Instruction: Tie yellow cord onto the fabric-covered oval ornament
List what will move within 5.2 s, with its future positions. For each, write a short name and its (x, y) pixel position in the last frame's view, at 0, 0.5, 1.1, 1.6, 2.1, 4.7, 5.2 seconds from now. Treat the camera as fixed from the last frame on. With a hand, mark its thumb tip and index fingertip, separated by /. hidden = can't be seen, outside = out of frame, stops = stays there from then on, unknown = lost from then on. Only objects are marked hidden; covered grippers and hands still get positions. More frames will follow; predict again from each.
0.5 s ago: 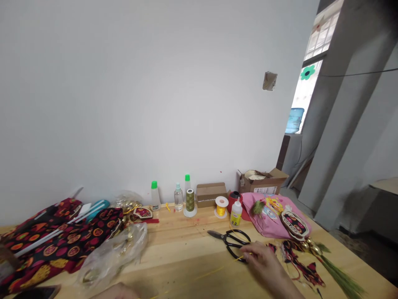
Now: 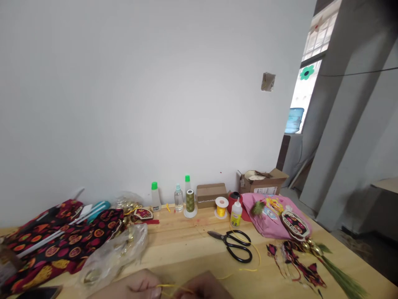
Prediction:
length of yellow cord: (202, 270) (194, 268) (207, 249) (212, 243) (213, 239) (198, 244) (197, 245)

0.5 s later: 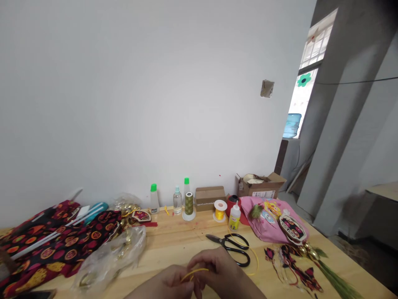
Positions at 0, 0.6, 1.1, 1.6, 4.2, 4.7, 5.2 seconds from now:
length of yellow cord: (194, 272) (207, 253) (212, 246) (213, 242) (198, 247) (197, 248) (190, 241)
right hand: (196, 275)/(186, 275) (213, 251)/(206, 246) (220, 249)/(211, 243) (222, 250)/(217, 244) unknown

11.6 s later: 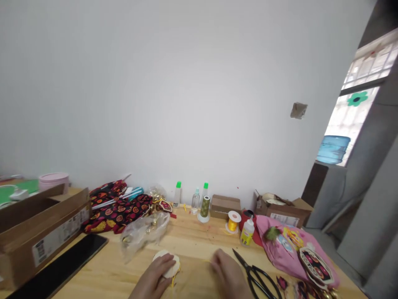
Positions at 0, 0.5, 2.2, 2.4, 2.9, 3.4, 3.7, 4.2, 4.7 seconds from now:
fabric-covered oval ornament: (166, 264) (167, 260) (185, 269) (185, 269) (185, 269) (200, 218) (206, 199) (175, 151) (174, 154)
length of yellow cord: (174, 287) (174, 287) (194, 274) (198, 279) (204, 278) (195, 272) (211, 246) (207, 192) (187, 220)
left hand: (168, 278)/(175, 264) (166, 275)/(173, 258) (178, 264)/(177, 272) (183, 265)/(182, 276) unknown
right hand: (215, 269)/(213, 274) outside/(196, 290) (217, 286)/(219, 285) (224, 288)/(224, 284) (217, 295)/(213, 276) (198, 257)/(198, 262) (209, 224)/(208, 221) (238, 230)/(232, 229) (224, 269)/(215, 266)

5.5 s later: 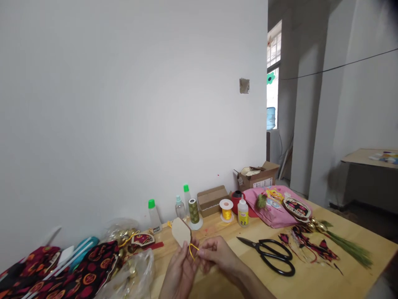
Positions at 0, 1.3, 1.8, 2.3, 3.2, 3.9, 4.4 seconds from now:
fabric-covered oval ornament: (182, 233) (178, 241) (186, 243) (188, 247) (198, 242) (197, 247) (198, 241)
length of yellow cord: (193, 250) (202, 263) (198, 258) (206, 280) (218, 278) (215, 283) (215, 280)
left hand: (191, 244)/(190, 239) (190, 254)/(187, 247) (197, 256)/(200, 245) (201, 264)/(200, 253) (200, 252)/(202, 261) (202, 250)/(205, 257) (204, 251)/(206, 260)
right hand: (200, 251)/(198, 259) (222, 276)/(229, 276) (223, 248)/(218, 247) (203, 258)/(203, 264) (203, 267)/(203, 269) (207, 252)/(206, 253) (209, 242)/(205, 242)

